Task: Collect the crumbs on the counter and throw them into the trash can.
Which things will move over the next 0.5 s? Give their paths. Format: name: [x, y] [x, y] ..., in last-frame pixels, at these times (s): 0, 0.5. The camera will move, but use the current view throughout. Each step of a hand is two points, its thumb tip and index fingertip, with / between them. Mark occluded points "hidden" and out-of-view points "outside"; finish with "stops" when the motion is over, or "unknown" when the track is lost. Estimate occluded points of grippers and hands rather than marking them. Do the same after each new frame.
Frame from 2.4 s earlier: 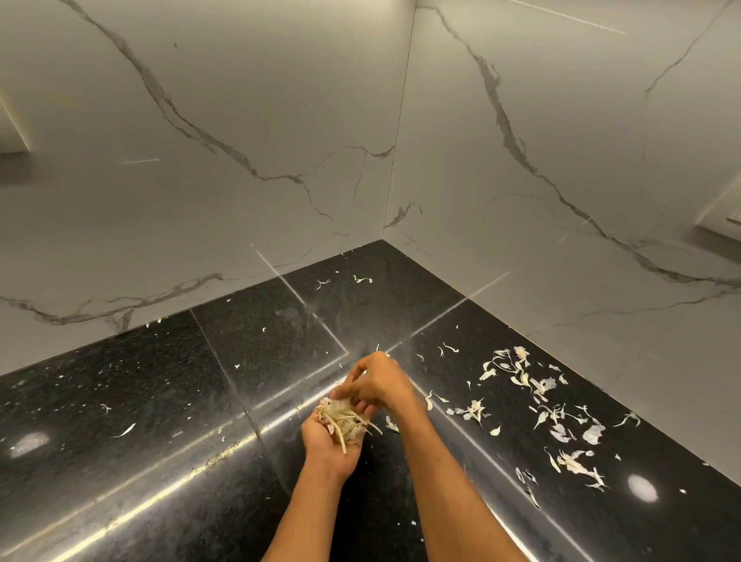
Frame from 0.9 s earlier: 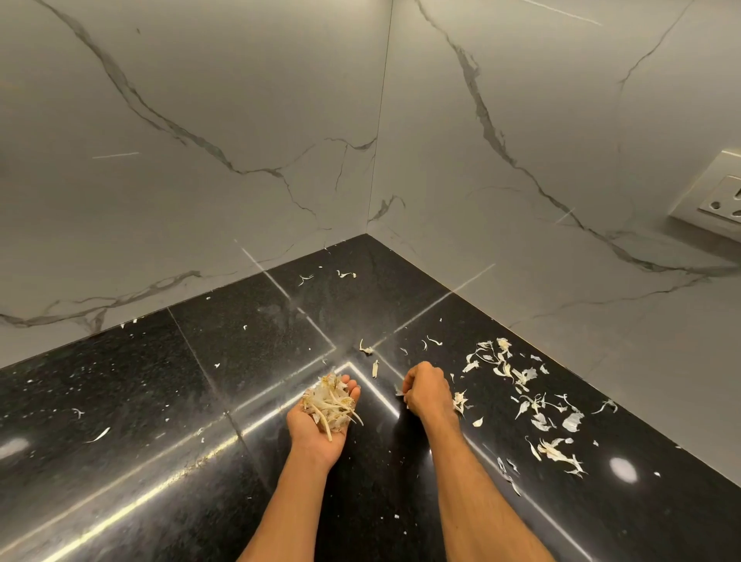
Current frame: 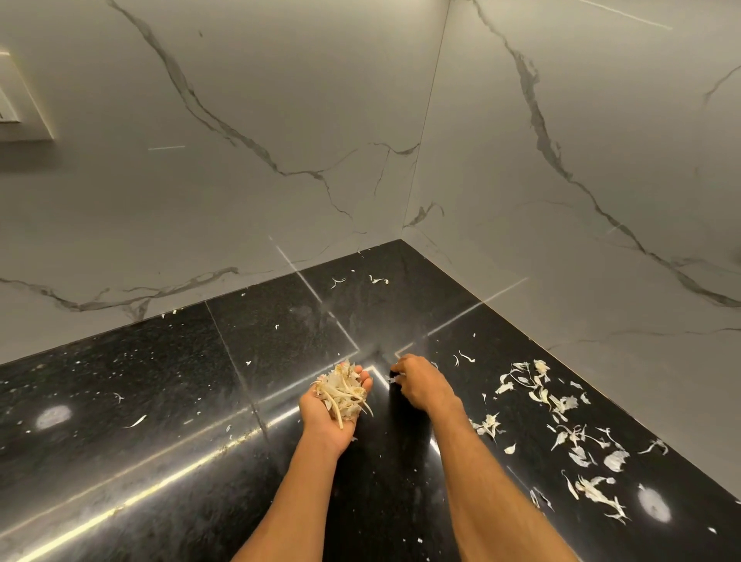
bunch of garlic peels and stems: [342, 390] [347, 408]
left hand: [327, 382]/[351, 369] [333, 398]/[359, 384]
right hand: [399, 378]/[395, 376] [425, 402]/[415, 400]

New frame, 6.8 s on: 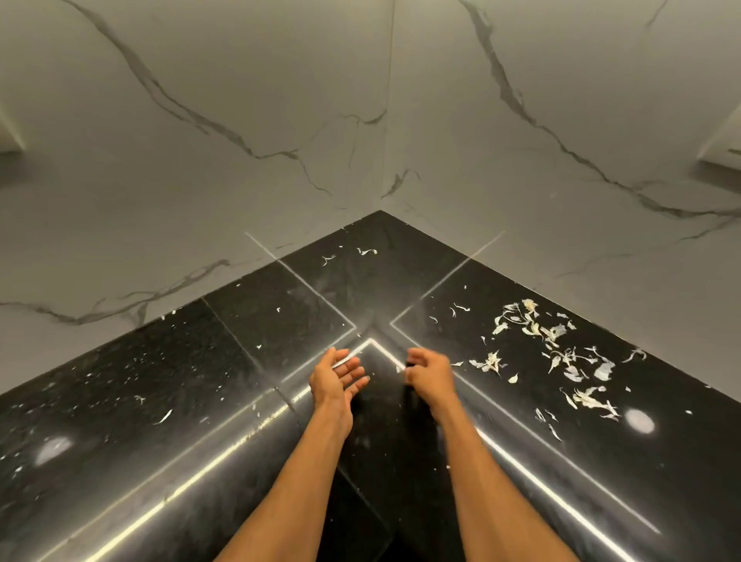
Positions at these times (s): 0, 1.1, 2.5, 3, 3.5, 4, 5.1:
bunch of thin white garlic peels: [558, 353] [558, 353] [558, 353] [558, 353] [558, 353] [558, 353] [517, 348]
left hand: [335, 352]/[353, 356] [321, 326]/[334, 330] [323, 268]/[328, 271] [383, 310]/[389, 305] [446, 358]/[428, 335] [461, 372]/[442, 344] [538, 371]/[511, 341]
right hand: [407, 376]/[403, 354] [383, 338]/[375, 333] [364, 258]/[364, 247] [417, 325]/[414, 316] [461, 362]/[456, 343] [524, 404]/[576, 400] [606, 370]/[634, 352]

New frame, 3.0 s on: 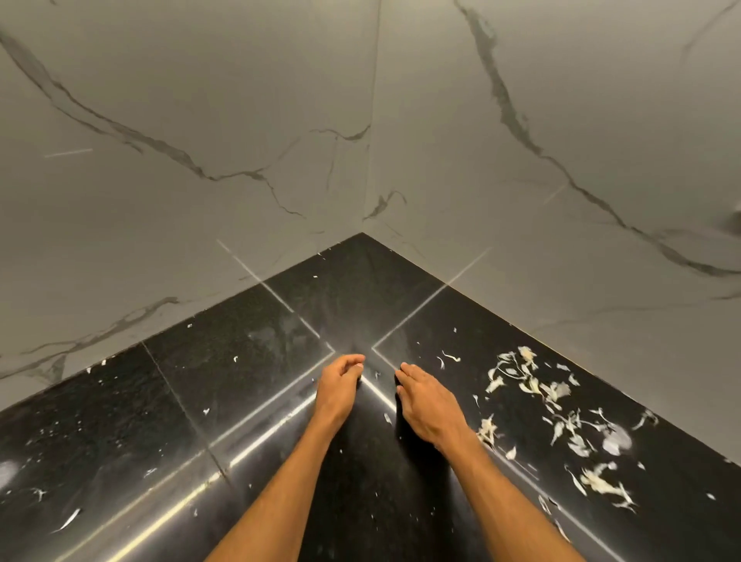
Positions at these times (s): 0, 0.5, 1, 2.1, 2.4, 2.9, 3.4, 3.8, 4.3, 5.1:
bunch of thin white garlic peels: [558, 415] [558, 415] [558, 415] [510, 395] [488, 400] [483, 407] [483, 428] [493, 432] [475, 443] [447, 453]
left hand: [360, 366]/[367, 359] [433, 430]/[412, 396] [451, 452]/[429, 411] [543, 454]/[510, 411] [483, 420]/[461, 395] [482, 418]/[490, 414] [456, 404]/[475, 409] [454, 410]/[473, 416] [447, 427]/[465, 430] [469, 459]/[501, 453]
right hand: [400, 384]/[397, 369] [451, 435]/[445, 407] [526, 498]/[587, 490] [618, 446]/[648, 422] [593, 414]/[609, 403] [558, 409]/[553, 389] [493, 364]/[492, 355] [546, 409]/[537, 400] [507, 469]/[501, 448] [481, 481]/[472, 462]

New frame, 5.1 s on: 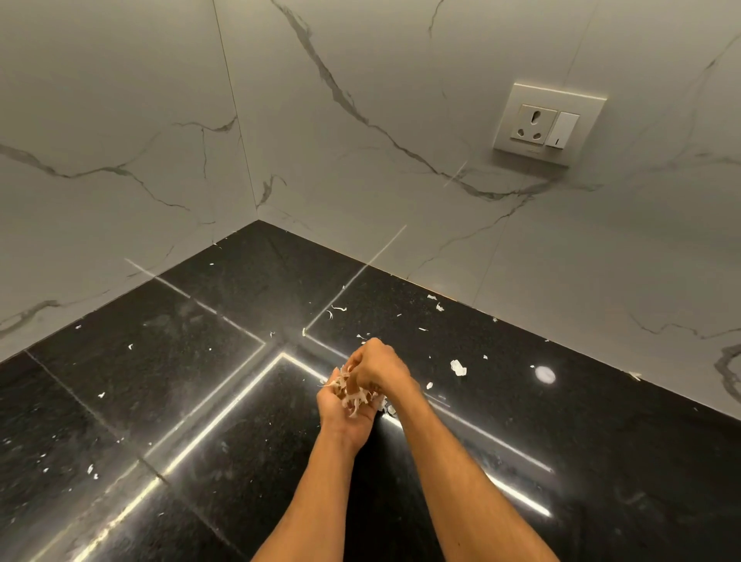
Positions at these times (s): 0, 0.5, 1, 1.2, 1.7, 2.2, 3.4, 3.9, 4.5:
bunch of thin white garlic peels: [353, 393] [359, 390] [337, 389] [332, 391] [327, 404] [331, 412] [318, 403] [299, 411] [289, 409]
left hand: [342, 376]/[364, 364] [352, 371]/[363, 360] [333, 370]/[342, 358] [323, 372]/[335, 361] [317, 383]/[330, 373] [313, 394]/[332, 379] [306, 382]/[319, 369] [291, 393]/[307, 382] [279, 392]/[296, 377]
right hand: [348, 386]/[342, 376] [424, 346]/[417, 339] [407, 375]/[400, 374] [357, 380]/[369, 368] [376, 443]/[366, 409] [369, 416]/[365, 412] [345, 433]/[345, 397] [311, 430]/[313, 413] [375, 374]/[374, 377]

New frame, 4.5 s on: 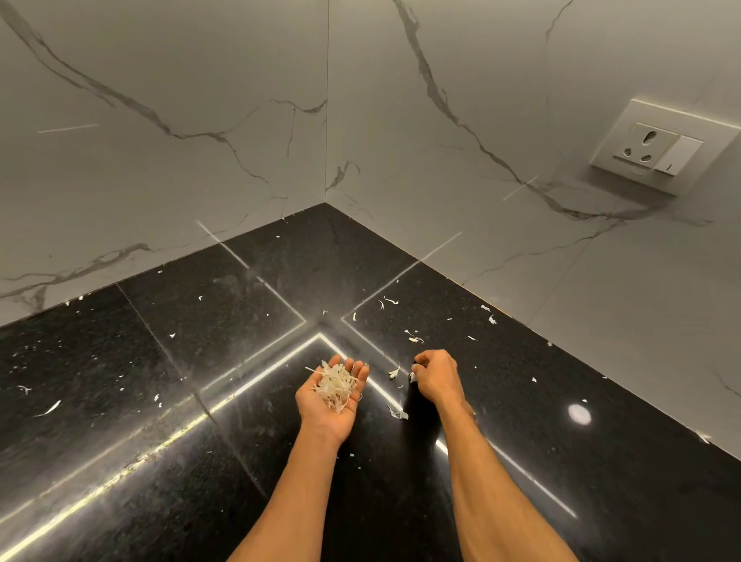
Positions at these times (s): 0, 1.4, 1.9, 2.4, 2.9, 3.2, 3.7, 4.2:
bunch of thin white garlic peels: [335, 386] [341, 395] [349, 394] [352, 373] [366, 377] [382, 360] [393, 337] [389, 341]
left hand: [328, 368]/[346, 357] [331, 378]/[349, 366] [345, 373]/[363, 361] [346, 357]/[362, 343] [358, 363]/[375, 351] [376, 347]/[391, 334] [389, 322]/[406, 314] [384, 328]/[403, 319]
right hand: [419, 371]/[417, 374] [384, 400]/[385, 392] [356, 376]/[357, 373] [444, 421]/[445, 411] [395, 382]/[397, 378] [407, 342]/[405, 338] [493, 319]/[485, 304] [474, 340]/[473, 329]

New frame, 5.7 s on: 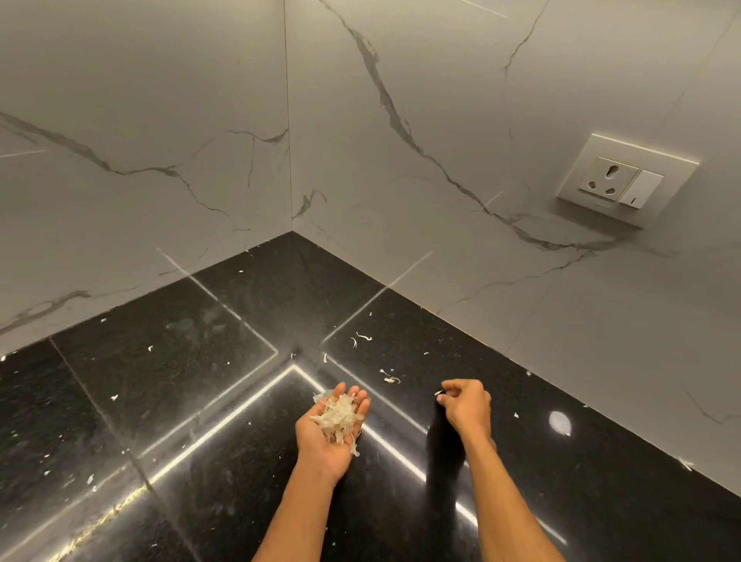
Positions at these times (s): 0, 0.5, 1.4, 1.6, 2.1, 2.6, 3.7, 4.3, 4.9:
bunch of thin white garlic peels: [338, 417] [309, 411] [250, 431] [243, 435] [253, 423] [286, 400] [255, 381] [252, 431] [264, 455]
left hand: [331, 399]/[351, 387] [298, 396]/[318, 378] [238, 419]/[257, 397] [229, 424]/[250, 400] [243, 410]/[264, 392] [280, 386]/[298, 372] [246, 367]/[265, 350] [242, 416]/[264, 396] [253, 438]/[276, 420]
right hand: [441, 399]/[442, 387] [415, 373]/[405, 371] [331, 403]/[319, 402] [302, 391]/[307, 403] [324, 389]/[323, 390] [303, 380]/[304, 372] [285, 363]/[282, 357] [313, 404]/[308, 401] [336, 432]/[318, 428]

